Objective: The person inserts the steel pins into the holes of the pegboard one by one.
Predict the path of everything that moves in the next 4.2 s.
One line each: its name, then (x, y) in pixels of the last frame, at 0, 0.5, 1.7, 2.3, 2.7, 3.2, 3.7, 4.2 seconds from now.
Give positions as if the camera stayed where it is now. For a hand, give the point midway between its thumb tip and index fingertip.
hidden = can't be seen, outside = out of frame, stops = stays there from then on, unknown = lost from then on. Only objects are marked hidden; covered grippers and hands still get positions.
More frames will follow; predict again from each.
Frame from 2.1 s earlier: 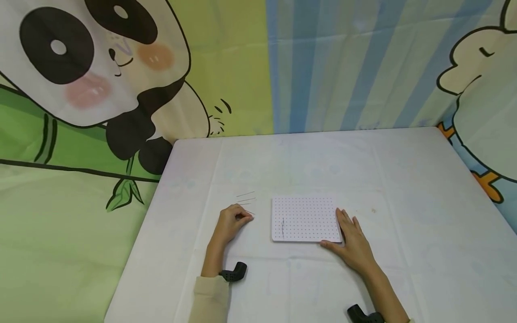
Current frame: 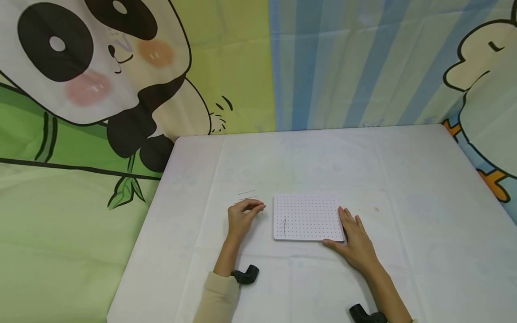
thin steel pin: (262, 210) (279, 212) (285, 218) stops
left hand: (260, 206) (275, 209) (285, 214) (284, 216) (268, 210) (251, 210) stops

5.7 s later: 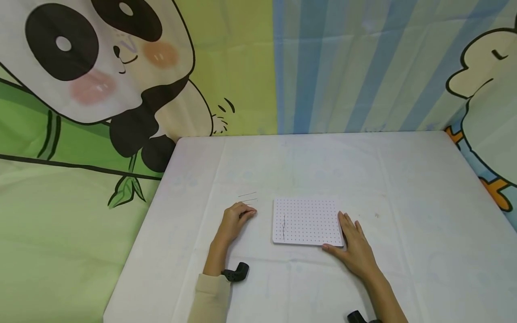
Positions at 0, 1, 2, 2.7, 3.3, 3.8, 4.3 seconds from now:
thin steel pin: (250, 210) (264, 212) (283, 212) (285, 216) stops
left hand: (253, 213) (262, 206) (280, 208) (284, 211) (284, 214) (284, 215) (257, 202)

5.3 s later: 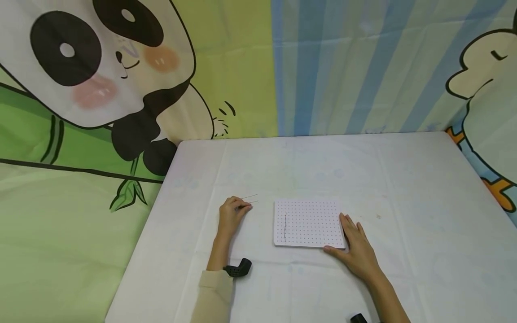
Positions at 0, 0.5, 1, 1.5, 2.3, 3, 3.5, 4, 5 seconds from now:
thin steel pin: (245, 206) (245, 207) (245, 207) (245, 207) (246, 207) (252, 205) (258, 209) (282, 209) (286, 213)
left hand: (248, 207) (248, 207) (247, 208) (248, 208) (249, 207) (251, 205) (254, 202) (277, 204) (285, 210)

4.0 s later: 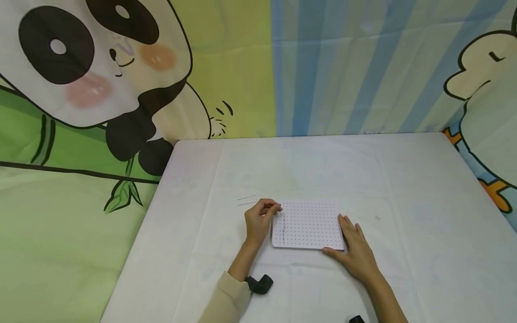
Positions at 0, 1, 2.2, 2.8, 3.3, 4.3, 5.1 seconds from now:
left hand: (275, 206) (284, 212) (284, 213) (283, 214) (278, 210) (251, 201) (251, 203)

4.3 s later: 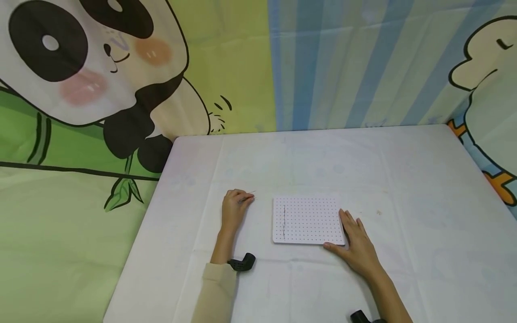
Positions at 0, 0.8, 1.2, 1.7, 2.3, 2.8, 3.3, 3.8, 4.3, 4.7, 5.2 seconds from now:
thin steel pin: (248, 198) (248, 199) (249, 198) (248, 195) (250, 196) (266, 198) (282, 204) (285, 207) stops
left hand: (251, 198) (251, 199) (251, 199) (248, 195) (248, 195) (262, 193) (279, 201) (283, 204) (285, 205) (284, 207) (278, 203)

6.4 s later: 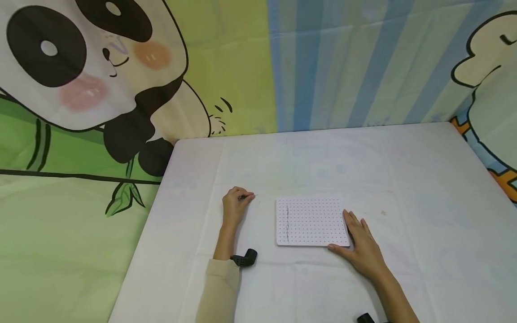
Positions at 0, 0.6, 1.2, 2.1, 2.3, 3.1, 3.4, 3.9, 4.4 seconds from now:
thin steel pin: (246, 196) (246, 195) (248, 195) (247, 190) (247, 191) (269, 193) (283, 199) (286, 203) (288, 204)
left hand: (251, 196) (251, 196) (251, 196) (248, 190) (246, 189) (266, 190) (279, 195) (283, 200) (285, 202)

